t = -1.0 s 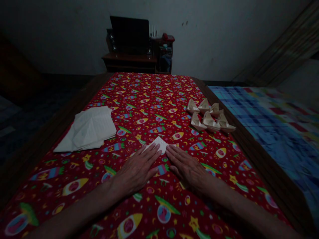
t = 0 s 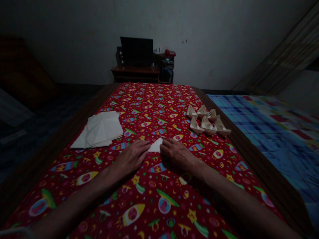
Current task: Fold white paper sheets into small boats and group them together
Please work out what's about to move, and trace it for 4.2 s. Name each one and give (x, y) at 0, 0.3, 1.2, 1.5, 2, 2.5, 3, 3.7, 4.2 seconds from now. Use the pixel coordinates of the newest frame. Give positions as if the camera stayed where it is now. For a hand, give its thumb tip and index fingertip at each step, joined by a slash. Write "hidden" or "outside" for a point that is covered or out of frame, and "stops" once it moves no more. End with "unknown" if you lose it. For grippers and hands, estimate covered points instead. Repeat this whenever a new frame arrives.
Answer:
folded white paper boat: (157, 145) (157, 145) (152, 141) (158, 146) (158, 149) (157, 151) stops
left hand: (148, 151)/(154, 146) (151, 152)/(154, 149) (153, 147)/(156, 149) (149, 147)/(157, 140) (150, 148)/(156, 148) (151, 151)/(159, 144) (151, 151)/(157, 143) (151, 155)/(153, 155) (150, 149)/(148, 152)
right hand: (162, 151)/(163, 152) (162, 151)/(162, 152) (159, 149)/(157, 145) (165, 144)/(161, 139) (165, 148)/(162, 145) (166, 150)/(164, 150) (166, 150)/(162, 148) (163, 154)/(160, 152) (164, 149)/(165, 152)

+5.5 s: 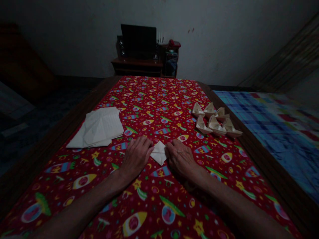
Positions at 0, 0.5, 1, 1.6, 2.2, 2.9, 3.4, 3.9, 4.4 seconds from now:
left hand: (153, 148)/(152, 148) (159, 165)/(164, 152) (160, 165)/(164, 151) (150, 160)/(153, 150) (154, 147)/(149, 153) (156, 146)/(156, 133) (152, 153)/(155, 153) (155, 164)/(157, 158) (152, 161)/(157, 161)
right hand: (168, 152)/(167, 150) (169, 151)/(167, 150) (168, 153)/(165, 150) (174, 163)/(165, 153) (169, 160)/(165, 155) (164, 146)/(163, 151) (164, 151)/(163, 153) (164, 157)/(160, 156) (162, 159)/(158, 157)

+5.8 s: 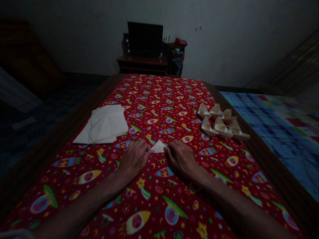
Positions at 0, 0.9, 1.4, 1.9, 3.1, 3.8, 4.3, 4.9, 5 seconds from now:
folded white paper boat: (159, 147) (161, 147) (159, 147) (157, 147) (165, 143) (166, 144) (166, 146) (167, 145) (166, 147)
left hand: (152, 151)/(149, 153) (150, 160)/(164, 149) (151, 160)/(160, 151) (152, 153)/(157, 147) (161, 146)/(167, 135) (160, 146)/(167, 140) (162, 147)/(168, 143) stops
right hand: (166, 149)/(169, 152) (166, 148)/(169, 149) (169, 153)/(166, 150) (163, 151)/(163, 151) (170, 146)/(168, 142) (172, 145)/(170, 144) (172, 145)/(170, 142) (169, 146)/(168, 143) (170, 148)/(168, 144)

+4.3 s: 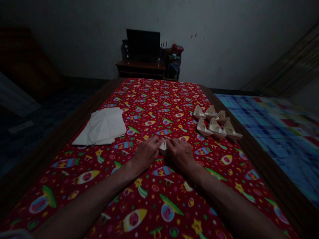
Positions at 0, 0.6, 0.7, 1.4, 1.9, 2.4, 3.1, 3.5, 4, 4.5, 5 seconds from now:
folded white paper boat: (163, 147) (163, 145) (163, 148) (165, 149) (164, 150) (164, 149) (165, 155) (169, 157) (168, 159) (168, 156) (164, 147)
left hand: (159, 147)/(165, 143) (157, 148)/(166, 143) (158, 148)/(165, 144) (161, 167)/(167, 157) (162, 160)/(168, 148) (162, 147)/(163, 147) (166, 157)/(161, 155) (167, 150)/(167, 148) (167, 151)/(165, 152) (166, 147)/(164, 149) (155, 137)/(156, 136)
right hand: (168, 146)/(166, 143) (166, 147)/(165, 144) (167, 148)/(165, 144) (169, 163)/(164, 153) (168, 153)/(166, 148) (168, 149)/(169, 149) (169, 152)/(168, 151) (170, 149)/(170, 151) (169, 150)/(170, 152) (173, 145)/(173, 149) (177, 143)/(176, 144)

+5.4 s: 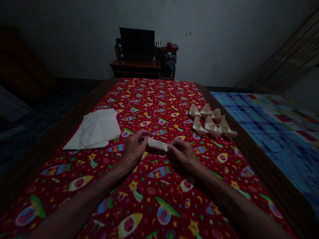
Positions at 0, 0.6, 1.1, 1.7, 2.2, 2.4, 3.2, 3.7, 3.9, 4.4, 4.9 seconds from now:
left hand: (148, 138)/(150, 135) (155, 143)/(155, 139) (151, 143)/(150, 144) (154, 146)/(156, 140) (155, 151)/(160, 139) (154, 150)/(161, 140) (159, 153)/(162, 143) (160, 152)/(158, 152) (160, 153)/(158, 153) (158, 148)/(155, 151) (156, 147)/(152, 146)

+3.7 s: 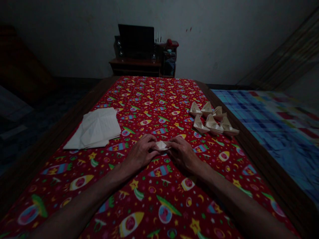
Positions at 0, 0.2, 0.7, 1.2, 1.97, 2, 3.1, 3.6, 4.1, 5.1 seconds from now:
left hand: (161, 151)/(158, 151) (161, 151)/(159, 151) (159, 147)/(155, 150) (157, 145)/(152, 145) (162, 144)/(159, 138) (162, 144)/(160, 138) (156, 147)/(161, 137) (154, 159)/(158, 147) (161, 161)/(164, 147) (153, 144)/(153, 145)
right hand: (169, 150)/(166, 149) (169, 150)/(167, 149) (168, 148)/(171, 151) (168, 145)/(172, 147) (168, 143)/(171, 144) (168, 143)/(170, 143) (169, 155)/(164, 150) (171, 155)/(166, 149) (165, 157)/(161, 150) (176, 147)/(174, 141)

